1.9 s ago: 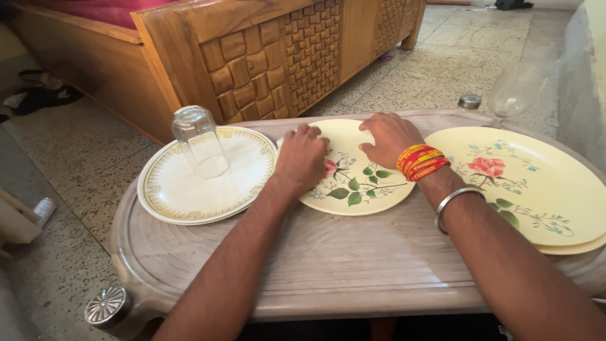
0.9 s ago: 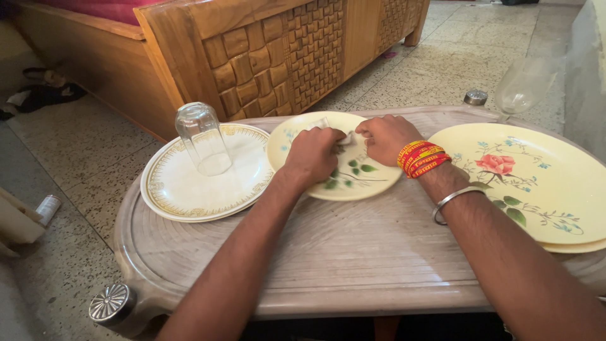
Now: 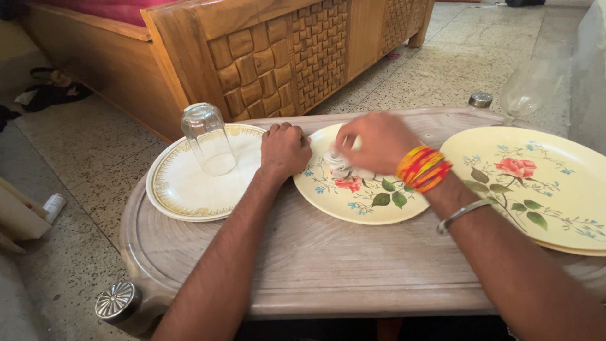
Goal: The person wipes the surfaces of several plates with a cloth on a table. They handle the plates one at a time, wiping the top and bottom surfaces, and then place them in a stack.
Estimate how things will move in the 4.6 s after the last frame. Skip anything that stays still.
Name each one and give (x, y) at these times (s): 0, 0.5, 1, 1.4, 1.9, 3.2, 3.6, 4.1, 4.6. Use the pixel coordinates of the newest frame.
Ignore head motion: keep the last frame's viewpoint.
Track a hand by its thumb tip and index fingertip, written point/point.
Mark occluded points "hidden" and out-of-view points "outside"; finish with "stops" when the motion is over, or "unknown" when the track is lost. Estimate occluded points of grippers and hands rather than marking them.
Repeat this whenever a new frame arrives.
cream plate with rose pattern: (365, 173) (365, 173) (365, 173) (364, 175) (362, 186) (364, 186) (369, 185) stops
small white cloth: (343, 163) (354, 157) (317, 160) (337, 138) (378, 169) (324, 184) (349, 220) (418, 203) (408, 159)
right hand: (344, 149)/(346, 146) (363, 170)/(353, 160) (317, 163)/(313, 159) (343, 147)/(337, 138) (391, 168)/(374, 164) (327, 177)/(313, 175) (349, 221)/(333, 220) (416, 200)/(405, 197) (406, 155)/(394, 147)

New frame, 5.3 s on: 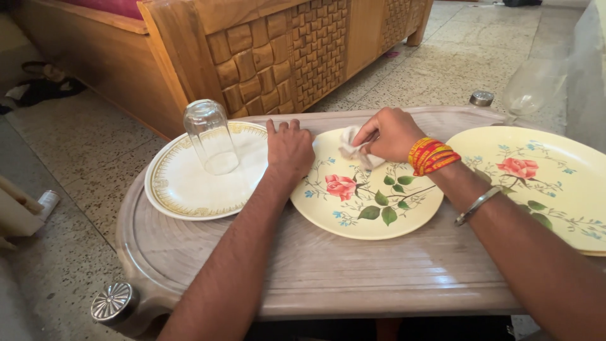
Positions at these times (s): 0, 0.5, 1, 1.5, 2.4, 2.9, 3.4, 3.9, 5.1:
cream plate with rose pattern: (366, 182) (368, 184) (364, 186) (366, 187) (364, 191) (364, 193) (367, 190) (352, 164) (347, 167)
small white cloth: (360, 149) (370, 161) (328, 205) (310, 186) (329, 231) (310, 216) (373, 147) (385, 139) (380, 155)
left hand: (304, 143)/(303, 142) (313, 142)/(307, 142) (314, 140)/(305, 141) (316, 139)/(307, 145) (319, 140)/(310, 144) (320, 141)/(310, 144) (320, 137)/(309, 151) (298, 116)/(289, 129) (292, 123)/(284, 122)
right hand: (365, 151)/(356, 143) (373, 161)/(367, 149) (335, 209)/(330, 197) (313, 183)/(308, 174) (328, 230)/(316, 226) (311, 214)/(305, 204) (379, 145)/(373, 136) (393, 141)/(388, 131) (378, 154)/(375, 142)

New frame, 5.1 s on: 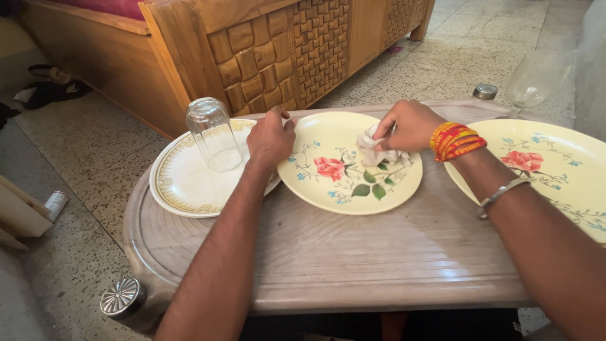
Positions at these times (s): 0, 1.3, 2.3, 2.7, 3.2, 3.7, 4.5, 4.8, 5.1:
cream plate with rose pattern: (348, 163) (353, 165) (356, 167) (356, 168) stops
small white cloth: (381, 151) (297, 157) (304, 158) (316, 161) (315, 143) (333, 130) (356, 148) (297, 182) (360, 144)
left hand: (292, 120)/(285, 119) (281, 89)/(292, 133) (289, 90)/(297, 137) (302, 106)/(293, 133) (292, 96)/(298, 135) (294, 97)/(299, 134) (309, 131)/(301, 139) stops
right hand: (379, 149)/(376, 138) (314, 163)/(292, 151) (322, 163)/(301, 149) (338, 162)/(314, 145) (338, 155)/(313, 129) (351, 142)/(329, 116) (368, 149)/(373, 149) (312, 193)/(303, 188) (365, 146)/(356, 141)

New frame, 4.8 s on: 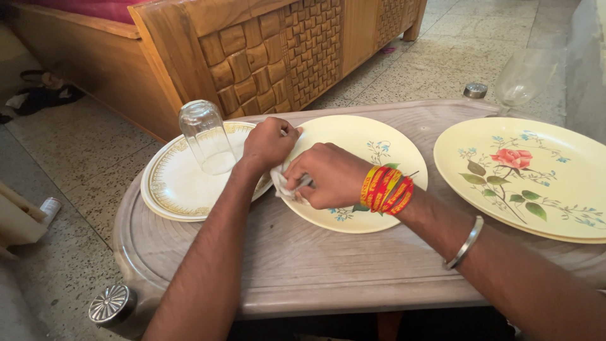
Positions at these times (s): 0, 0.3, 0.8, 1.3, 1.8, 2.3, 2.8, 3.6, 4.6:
small white cloth: (288, 184) (351, 144) (315, 197) (396, 157) (348, 206) (322, 166) (399, 183) (319, 173) (319, 151)
right hand: (303, 194)/(295, 190) (357, 146)/(348, 141) (308, 190)/(305, 183) (395, 159)/(390, 150) (344, 207)/(337, 197) (323, 165)/(320, 157) (396, 180)/(391, 169) (330, 171)/(319, 165) (326, 153)/(323, 148)

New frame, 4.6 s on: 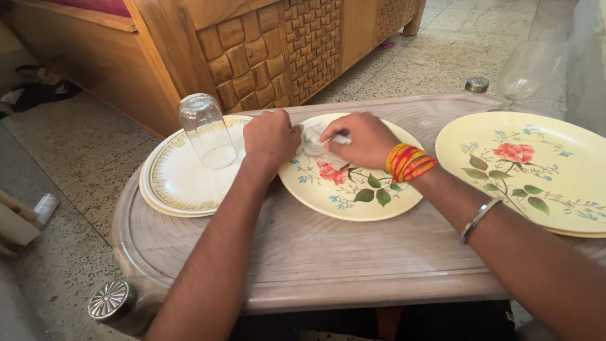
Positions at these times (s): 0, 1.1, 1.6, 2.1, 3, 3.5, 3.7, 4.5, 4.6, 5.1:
small white cloth: (322, 144) (335, 138) (335, 138) (335, 138) (335, 138) (335, 138) (335, 138) (335, 138) hidden hidden
left hand: (302, 128)/(286, 132) (419, 157)/(404, 145) (418, 173)/(414, 156) (427, 165)/(419, 165) (440, 168)/(426, 167) (425, 157)/(416, 163) (363, 116)/(353, 119) (355, 116)/(337, 122) (397, 156)/(358, 148) (411, 130)/(378, 152)
right hand: (328, 147)/(325, 142) (383, 85)/(381, 90) (363, 101)/(363, 100) (380, 81)/(374, 79) (364, 87)/(359, 90) (379, 78)/(375, 84) (383, 74)/(379, 87) (419, 72)/(402, 92) (420, 74)/(403, 94) (410, 77)/(398, 95)

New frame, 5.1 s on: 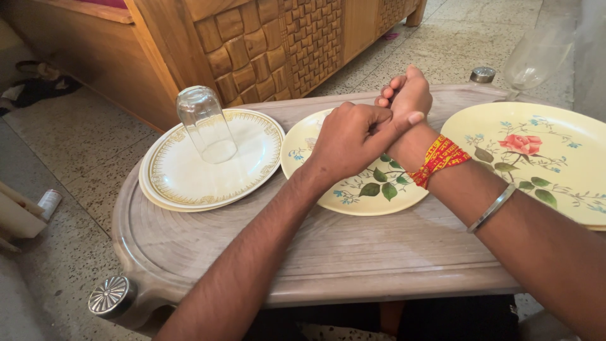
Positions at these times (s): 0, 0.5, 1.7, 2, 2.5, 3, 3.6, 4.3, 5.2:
small white cloth: hidden hidden (331, 133) (325, 126) (350, 194) (321, 201) (321, 158) (336, 189) (357, 158)
left hand: (414, 121)/(380, 144) (410, 152)/(376, 143) (303, 127)/(287, 128) (302, 125)/(288, 128) (301, 127)/(289, 130) (303, 129)/(289, 130) (302, 128)/(289, 129) (304, 129)/(291, 131) (305, 120)/(285, 127)
right hand: (413, 67)/(400, 85) (406, 64)/(393, 84) (345, 145)/(338, 139) (348, 141)/(329, 130) (341, 200)/(332, 192) (320, 208)/(315, 200) (316, 159)/(321, 151) (331, 194)/(317, 185) (344, 155)/(344, 144)

